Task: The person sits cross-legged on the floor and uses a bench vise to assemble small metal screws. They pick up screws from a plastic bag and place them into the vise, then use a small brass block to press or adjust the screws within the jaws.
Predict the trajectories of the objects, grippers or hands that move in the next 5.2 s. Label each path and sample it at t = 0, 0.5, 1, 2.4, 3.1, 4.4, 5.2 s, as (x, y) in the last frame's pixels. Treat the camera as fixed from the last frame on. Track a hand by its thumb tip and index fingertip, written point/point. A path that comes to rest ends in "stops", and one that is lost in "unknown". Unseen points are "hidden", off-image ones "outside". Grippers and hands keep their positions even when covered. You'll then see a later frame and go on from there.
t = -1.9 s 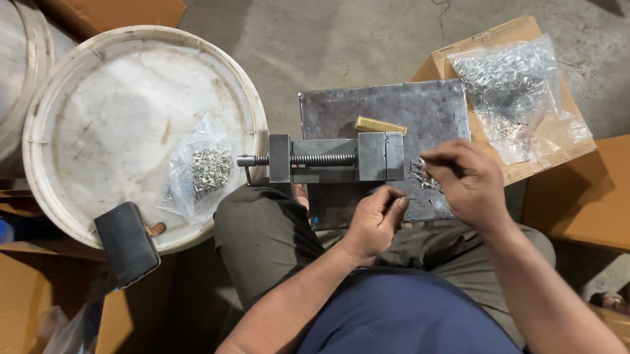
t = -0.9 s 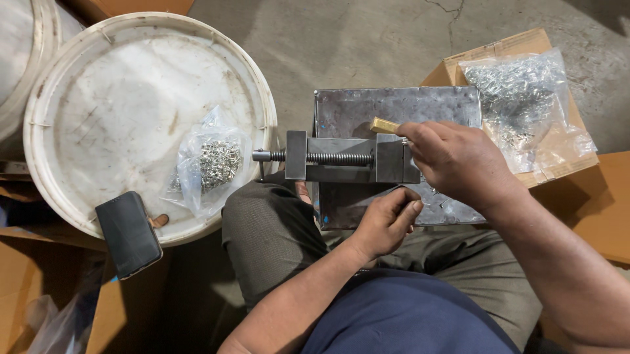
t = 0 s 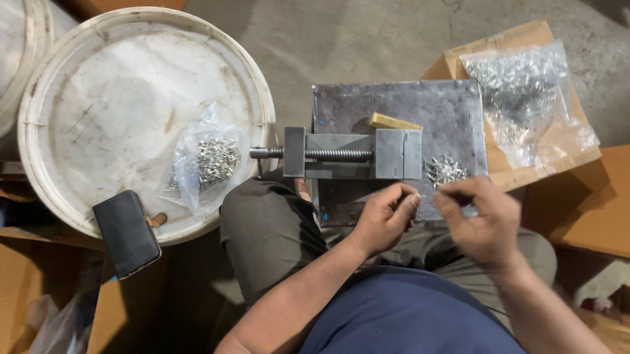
small silver screw: (418, 196) (416, 200) (422, 197) (418, 145) (404, 144) (404, 144) hidden
small silver screw: hidden hidden hidden hidden hidden (427, 164) (405, 143)
left hand: (417, 198)/(418, 202) (413, 206)/(419, 203) (422, 217)/(426, 201) (411, 204)/(414, 202) (416, 212)/(414, 204) (414, 200)/(421, 201) (418, 204)/(420, 199)
right hand: (438, 189)/(443, 181) (421, 210)/(423, 196) (432, 204)/(429, 199) (428, 156)/(427, 145) (437, 217)/(441, 204) (433, 167)/(439, 164) (410, 148)/(413, 140)

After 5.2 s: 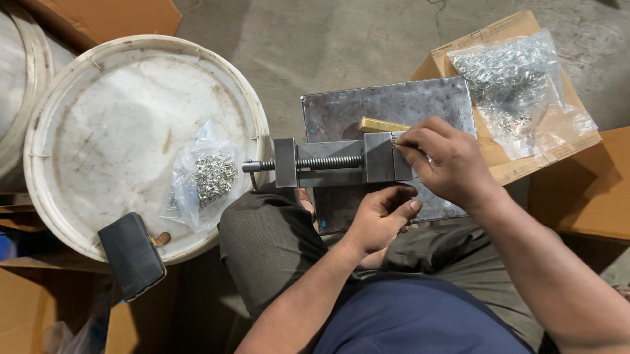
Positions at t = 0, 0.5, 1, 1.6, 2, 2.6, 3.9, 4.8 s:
small silver screw: hidden hidden hidden (451, 174) (443, 188) (438, 207) (425, 193) (428, 204)
left hand: (417, 204)/(419, 199) (414, 212)/(415, 204) (433, 205)/(423, 192) (431, 210)/(425, 195) (435, 207)/(426, 183) (434, 216)/(432, 212) (424, 197)/(426, 205) (426, 199)/(424, 208)
right hand: (401, 149)/(404, 141) (462, 180)/(465, 169) (436, 182)/(441, 173) (453, 180)/(452, 173) (450, 192)/(447, 188) (447, 201)/(444, 201) (434, 213)/(431, 208) (432, 208)/(439, 203)

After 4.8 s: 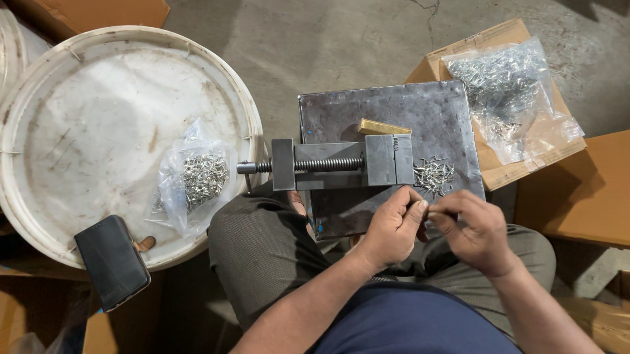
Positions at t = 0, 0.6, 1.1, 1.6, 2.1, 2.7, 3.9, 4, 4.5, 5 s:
small silver screw: (429, 208) (398, 146) (395, 149) (395, 149) (395, 149) hidden hidden hidden hidden hidden
small silver screw: hidden hidden hidden (425, 197) (433, 205) (398, 156) (393, 153) stops
small silver screw: hidden hidden hidden hidden hidden hidden hidden (432, 184) (432, 183) (420, 202)
left hand: (426, 203)/(423, 212) (433, 211)/(431, 216) (433, 212)/(431, 217) (425, 206)/(430, 210) (410, 227)/(433, 202) (434, 223)/(436, 207) (420, 212)/(414, 205) (421, 212)/(415, 204) (426, 211)/(418, 204) (419, 202)/(421, 212)
right hand: (433, 212)/(439, 207) (406, 148)/(409, 140) (411, 149)/(410, 140) (430, 211)/(433, 200) (436, 209)/(442, 202) (408, 160)/(409, 151) (441, 193)/(443, 179) (435, 190)/(438, 179) (446, 183)/(446, 180) (427, 213)/(430, 198)

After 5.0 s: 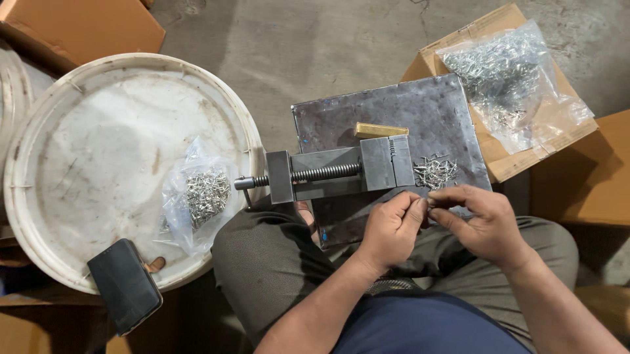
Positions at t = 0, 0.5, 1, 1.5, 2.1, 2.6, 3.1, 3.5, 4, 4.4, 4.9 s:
small silver screw: (426, 201) (413, 159) (394, 153) (393, 153) (390, 157) (390, 157) (390, 157) (390, 157) (390, 157) hidden hidden
small silver screw: hidden hidden hidden hidden hidden hidden (442, 189) (433, 200) (443, 195) (446, 180) (420, 194)
left hand: (425, 201)/(428, 211) (419, 199)/(428, 209) (431, 204)/(433, 210) (432, 205)/(434, 211) (423, 208)/(425, 211) (424, 209)/(425, 204) (437, 212)/(428, 190) (434, 209)/(433, 196) (430, 207)/(430, 207) (426, 207)/(432, 209) (417, 201)/(422, 205)
right hand: (435, 212)/(436, 197) (423, 165)/(423, 158) (401, 156)/(401, 149) (400, 157)/(398, 147) (454, 194)/(456, 185) (440, 191)/(445, 187) (445, 191)/(450, 185) (440, 206)/(438, 202) (446, 198)/(444, 194) (448, 186)/(449, 184) (427, 195)/(424, 195)

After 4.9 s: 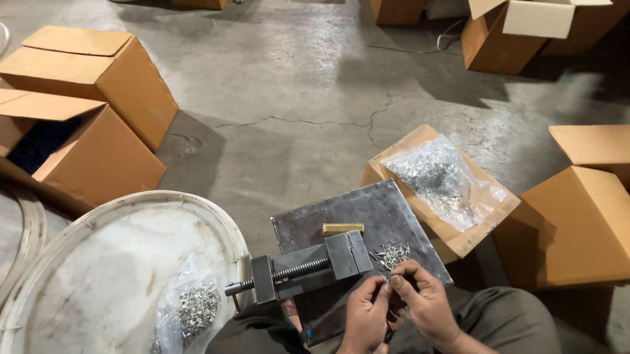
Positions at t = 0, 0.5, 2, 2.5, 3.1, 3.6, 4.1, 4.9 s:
small silver screw: (388, 279) (394, 283) (354, 252) (354, 252) (354, 252) (354, 252) (354, 252) hidden
small silver screw: hidden hidden (397, 285) (394, 288) (401, 290) (404, 293) (404, 290) (359, 250)
left hand: (389, 286)/(395, 290) (389, 287)/(392, 288) (402, 291)/(403, 297) (399, 298)/(401, 300) (400, 296)/(400, 293) (395, 292)/(400, 292) (400, 292)/(405, 298) (399, 288)/(407, 296)
right hand: (395, 279)/(393, 280) (402, 282)/(397, 282) (392, 244)/(389, 237) (406, 302)/(400, 288) (412, 291)/(412, 289) (417, 292)/(415, 299) (414, 291)/(410, 291) (368, 253)/(365, 245)

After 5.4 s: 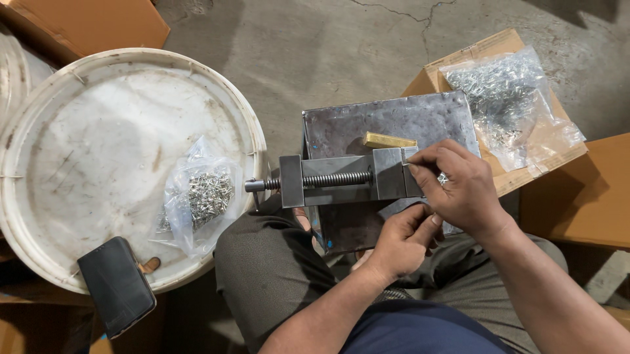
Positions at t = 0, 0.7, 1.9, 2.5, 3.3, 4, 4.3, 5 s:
left hand: (439, 217)/(442, 227) (441, 220)/(444, 227) (461, 221)/(464, 227) (450, 226)/(450, 232) (446, 236)/(431, 238) (440, 230)/(431, 226) (434, 225)/(433, 206) (437, 220)/(442, 219)
right hand: (414, 168)/(415, 161) (423, 172)/(422, 157) (465, 216)/(463, 212) (420, 171)/(422, 164) (463, 203)/(465, 194) (447, 203)/(451, 198) (456, 211)/(452, 212) (449, 206)/(451, 200)

